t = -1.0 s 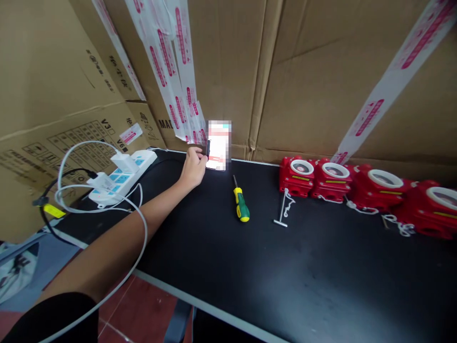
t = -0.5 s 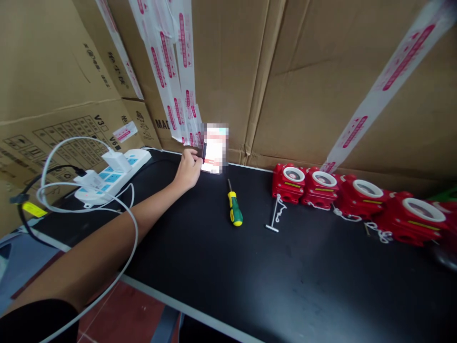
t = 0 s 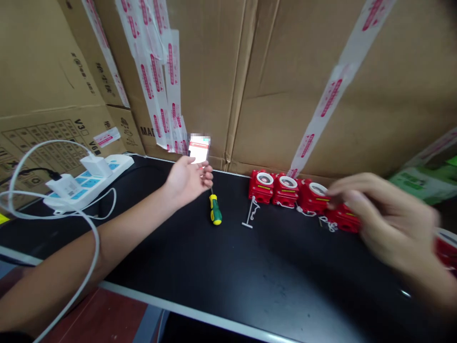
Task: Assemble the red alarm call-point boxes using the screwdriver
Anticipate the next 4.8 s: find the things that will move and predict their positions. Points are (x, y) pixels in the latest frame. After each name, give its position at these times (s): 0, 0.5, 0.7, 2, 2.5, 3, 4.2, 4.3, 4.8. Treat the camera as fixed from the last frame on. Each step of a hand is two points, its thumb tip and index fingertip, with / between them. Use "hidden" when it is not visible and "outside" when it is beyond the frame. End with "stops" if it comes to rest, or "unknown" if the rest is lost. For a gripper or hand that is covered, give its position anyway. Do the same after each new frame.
green and yellow screwdriver: (214, 205) (214, 205) (216, 209) (222, 222) (216, 216) stops
red alarm call-point box with string: (261, 187) (261, 187) (261, 187) (264, 193) (265, 198) (262, 198) (241, 229) (241, 233) (240, 234)
small T-shaped metal hammer: (249, 215) (249, 215) (249, 215) (267, 244) (270, 241) hidden (272, 234) (269, 246) hidden
left hand: (198, 159)/(203, 165) (214, 192)/(220, 190) (209, 205)/(223, 213) (232, 245)/(237, 246) (238, 223)/(251, 216) (245, 245)/(255, 247) (258, 242)/(265, 231) (265, 250)/(269, 243) (265, 253)/(266, 254)
right hand: (347, 195)/(334, 198) (294, 211)/(295, 219) (281, 228)/(275, 227) (287, 249)/(276, 248) (276, 252)/(275, 255) (262, 215)/(268, 194) (275, 247)/(266, 258) (272, 256)/(267, 270) (271, 263)/(271, 277)

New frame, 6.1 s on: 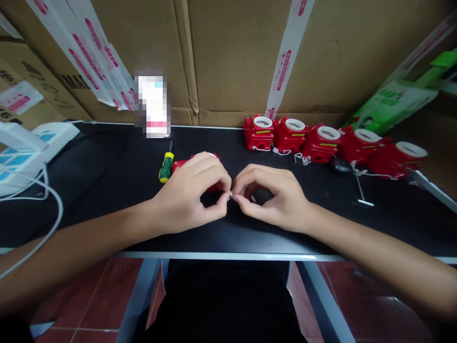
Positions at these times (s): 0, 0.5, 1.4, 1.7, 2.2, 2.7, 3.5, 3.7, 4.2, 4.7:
small T-shaped metal hammer: hidden hidden hidden (257, 194) (252, 193) (252, 193) (246, 181) (247, 183) (257, 189) (292, 167)
left hand: (226, 189)/(226, 195) (229, 191)/(229, 197) (231, 193)/(228, 198) (221, 192)/(223, 199) (225, 197)/(226, 199) (230, 190)/(229, 199) (216, 200)/(212, 212) (224, 214)/(209, 225) (231, 199)/(236, 190) (232, 214)/(218, 214)
right hand: (236, 200)/(237, 199) (237, 202)/(239, 201) (240, 198)/(240, 205) (245, 199)/(246, 202) (245, 197)/(248, 199) (245, 201)/(248, 202) (252, 182)/(265, 181) (248, 192)/(236, 178) (246, 201)/(252, 201) (275, 143)/(285, 154)

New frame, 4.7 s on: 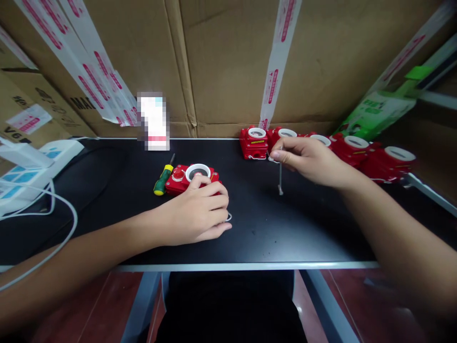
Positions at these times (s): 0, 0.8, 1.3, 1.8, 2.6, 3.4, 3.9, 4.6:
green and yellow screwdriver: (165, 175) (165, 175) (165, 175) (165, 175) (169, 136) (263, 177) (272, 162) (282, 176)
red alarm call-point box with string: (193, 180) (193, 180) (193, 186) (194, 184) (194, 184) (203, 182) (207, 165) (209, 173)
small T-shaped metal hammer: (281, 178) (230, 157) (220, 152) stops
left hand: (230, 223)/(216, 224) (234, 246)/(218, 241) (191, 178)/(197, 177) unknown
right hand: (267, 154)/(278, 164) (249, 160)/(244, 156) (238, 188)/(234, 188) (240, 198)/(243, 202) (239, 192)/(230, 176) (255, 170)/(272, 185) (275, 153)/(274, 167) (277, 179)/(282, 172)

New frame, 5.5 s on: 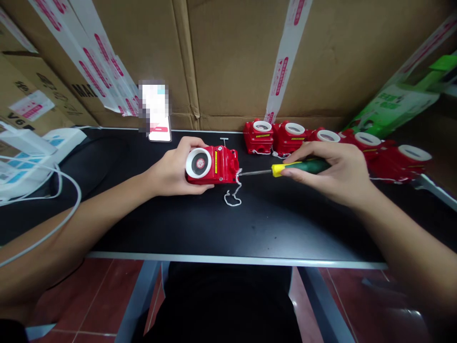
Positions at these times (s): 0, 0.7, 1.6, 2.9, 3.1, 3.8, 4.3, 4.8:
green and yellow screwdriver: (284, 170) (285, 170) (285, 170) (281, 161) (279, 163) (279, 162) (278, 159) (276, 164)
right hand: (281, 173)/(288, 166) (283, 173)/(288, 167) (281, 179)/(290, 168) (288, 162)/(292, 151) (290, 164)/(290, 150) (292, 160)/(288, 150) (288, 157)/(284, 149) (289, 154)/(280, 151)

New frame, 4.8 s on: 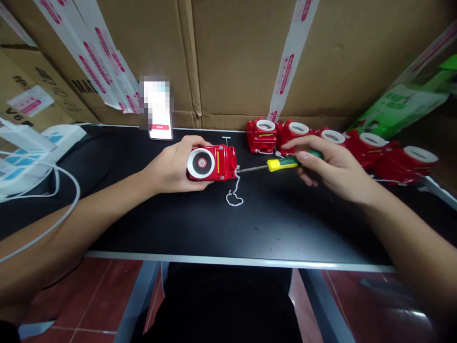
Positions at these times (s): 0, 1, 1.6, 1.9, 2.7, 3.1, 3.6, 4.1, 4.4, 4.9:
right hand: (294, 154)/(284, 151) (306, 151)/(288, 142) (294, 155)/(289, 146) (292, 159)/(286, 148) (292, 152)/(281, 153) (290, 159)/(282, 151) (288, 166)/(287, 154) (284, 160)/(277, 161) (283, 169)/(283, 156) (284, 165)/(290, 152)

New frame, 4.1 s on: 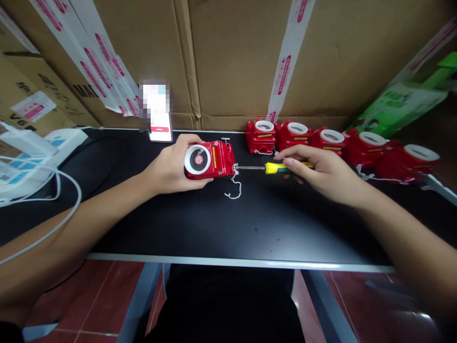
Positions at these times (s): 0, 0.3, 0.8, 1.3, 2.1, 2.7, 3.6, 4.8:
green and yellow screwdriver: (277, 169) (278, 163) (283, 163) (272, 167) (281, 162) (325, 140) (310, 146) (288, 147)
red alarm call-point box with string: (208, 160) (209, 160) (208, 158) (213, 161) (218, 169) (216, 166) (215, 166) (205, 152)
left hand: (205, 179)/(201, 144) (205, 179)/(200, 144) (206, 178)/(200, 144) (212, 180)/(204, 143) (217, 189)/(207, 153) (216, 187)/(203, 147) (215, 188)/(204, 150) (205, 175)/(190, 135)
right hand: (282, 160)/(275, 162) (281, 170)/(281, 157) (282, 166)/(288, 152) (239, 165)/(254, 174) (258, 158)/(259, 164) (341, 101)/(329, 128) (321, 111)/(315, 135) (307, 131)/(302, 136)

